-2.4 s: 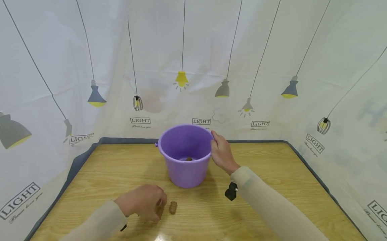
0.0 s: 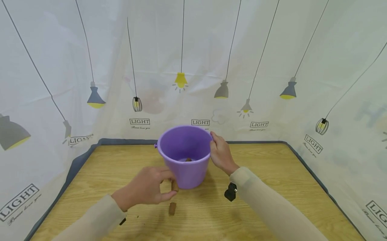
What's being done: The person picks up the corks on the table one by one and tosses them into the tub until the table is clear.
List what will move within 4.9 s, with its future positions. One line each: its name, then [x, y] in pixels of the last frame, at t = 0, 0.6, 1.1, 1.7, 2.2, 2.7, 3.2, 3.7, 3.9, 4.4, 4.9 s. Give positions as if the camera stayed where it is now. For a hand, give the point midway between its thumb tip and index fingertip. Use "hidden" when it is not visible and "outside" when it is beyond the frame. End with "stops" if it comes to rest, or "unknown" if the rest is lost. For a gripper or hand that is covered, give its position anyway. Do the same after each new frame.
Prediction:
brown cork: [175, 185] [177, 172] [179, 160] [181, 149] [183, 146] [181, 148] hidden hidden hidden hidden hidden
left hand: [178, 186] [179, 172] [180, 161] [183, 151] [185, 149] [184, 151] [185, 144] [187, 146] [189, 147] [188, 153] [190, 163]

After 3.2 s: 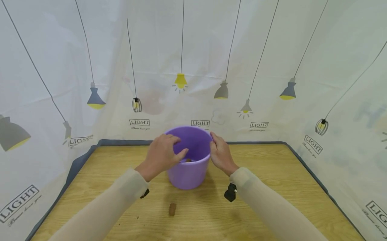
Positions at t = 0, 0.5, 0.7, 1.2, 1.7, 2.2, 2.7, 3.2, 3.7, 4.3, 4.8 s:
left hand: [185, 145] [187, 147] [189, 148] [188, 154] [189, 164] [188, 171] [186, 180] [182, 186] [180, 194] [175, 205] [174, 208]

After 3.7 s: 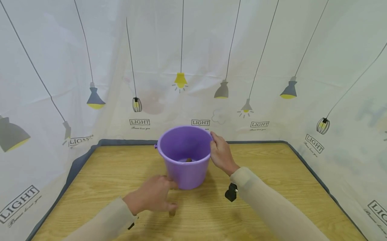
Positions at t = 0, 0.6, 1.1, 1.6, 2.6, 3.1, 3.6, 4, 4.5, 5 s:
brown cork: [172, 212] [172, 212] [172, 212] [173, 208] [176, 202] [179, 195] [181, 186] [182, 172] [184, 158] [185, 149]
left hand: [180, 194] [175, 205] [174, 208] [173, 208] [176, 203] [181, 196] [184, 186] [184, 172] [186, 159] [187, 152]

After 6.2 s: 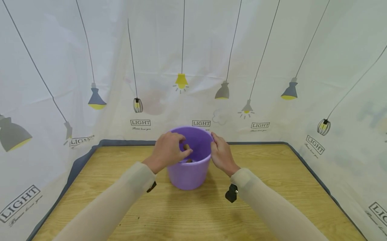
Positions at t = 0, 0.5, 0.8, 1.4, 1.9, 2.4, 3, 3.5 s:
brown cork: [187, 147] [191, 159] stops
left hand: [190, 147] [190, 143] [190, 143] [186, 145] [176, 146] [170, 147] [163, 149] [157, 152]

